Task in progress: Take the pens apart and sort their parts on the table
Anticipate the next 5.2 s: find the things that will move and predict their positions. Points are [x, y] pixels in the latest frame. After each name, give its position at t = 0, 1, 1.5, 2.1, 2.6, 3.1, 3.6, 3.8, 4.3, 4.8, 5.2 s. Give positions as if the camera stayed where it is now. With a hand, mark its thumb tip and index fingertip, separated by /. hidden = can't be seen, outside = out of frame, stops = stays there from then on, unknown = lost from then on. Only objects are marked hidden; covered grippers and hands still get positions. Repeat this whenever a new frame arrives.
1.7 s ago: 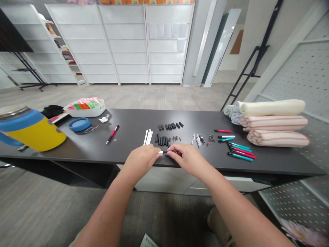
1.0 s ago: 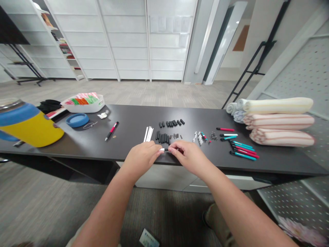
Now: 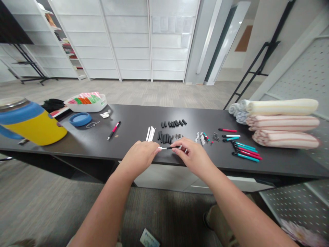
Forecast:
black pen grip section: [171, 148] [175, 141] hidden hidden hidden hidden hidden hidden hidden hidden hidden
thin white ink refill: [164, 148] [156, 139] [147, 133] [147, 132] [157, 142] [159, 137] [155, 132] [158, 136] [170, 146] [146, 131] [148, 144]
left hand: [159, 149]/[159, 151] [147, 142]/[148, 143] [142, 138]/[144, 140] [142, 138]/[144, 140] [151, 145]/[153, 146] [150, 143]/[152, 144] [147, 140]/[149, 141] [150, 142]/[151, 143] [160, 149]/[163, 149] [134, 136]/[136, 135] [135, 142]/[139, 141]
right hand: [174, 149]/[172, 149] [178, 143]/[175, 142] [160, 139]/[157, 140] [155, 141]/[155, 142] [164, 144]/[163, 143] [185, 136]/[184, 136] [187, 136]/[186, 138] [179, 135]/[178, 132] [178, 148]/[178, 149] [174, 140]/[171, 136] [159, 150]/[159, 151]

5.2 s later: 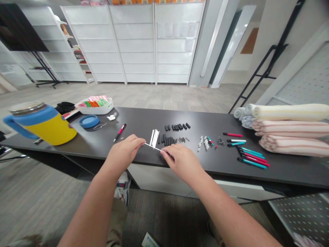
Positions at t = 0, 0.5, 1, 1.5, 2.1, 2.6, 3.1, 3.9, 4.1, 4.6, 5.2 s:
white pen barrel with black clip: hidden [149, 146] [137, 139] [146, 135] [185, 153] [179, 147] [170, 138] [173, 143] stops
thin white ink refill: [153, 147] [155, 139] [142, 135] [145, 136] [149, 137] stops
small white pen click mechanism: hidden hidden hidden hidden hidden hidden [186, 153] [197, 149] [199, 147] stops
left hand: [140, 144]/[144, 143] [157, 142]/[158, 146] [141, 139]/[139, 144] [151, 135]/[152, 138] [186, 156]/[190, 152] [184, 148]/[178, 145] [174, 136]/[168, 137] [176, 140]/[170, 142] stops
right hand: [163, 153]/[163, 154] [164, 149]/[163, 153] [165, 149]/[164, 151] [188, 153]/[187, 158] [190, 156]/[189, 156] [185, 154]/[185, 153] [189, 157]/[188, 152] [200, 155]/[194, 153] [208, 152]/[205, 153] [199, 153]/[198, 155] [201, 150]/[201, 148]

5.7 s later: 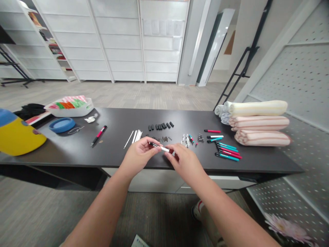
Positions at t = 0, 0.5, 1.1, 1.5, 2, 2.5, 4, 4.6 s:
white pen barrel with black clip: [160, 148] [155, 143] stops
left hand: [162, 148]/[159, 145] [158, 142]/[155, 143] stops
right hand: [167, 154]/[166, 150] [192, 144]/[190, 142] [187, 152]/[185, 153] [192, 155]/[192, 151] [191, 153]/[190, 155] [183, 153]/[180, 154] [191, 142]/[186, 138] [190, 144]/[184, 140]

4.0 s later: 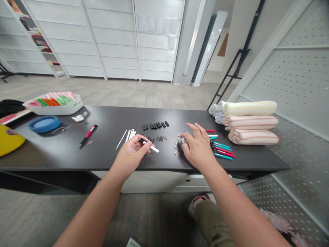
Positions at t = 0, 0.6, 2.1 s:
right hand: [186, 142]/[181, 138] [185, 144]/[178, 140] [165, 160]/[153, 152]

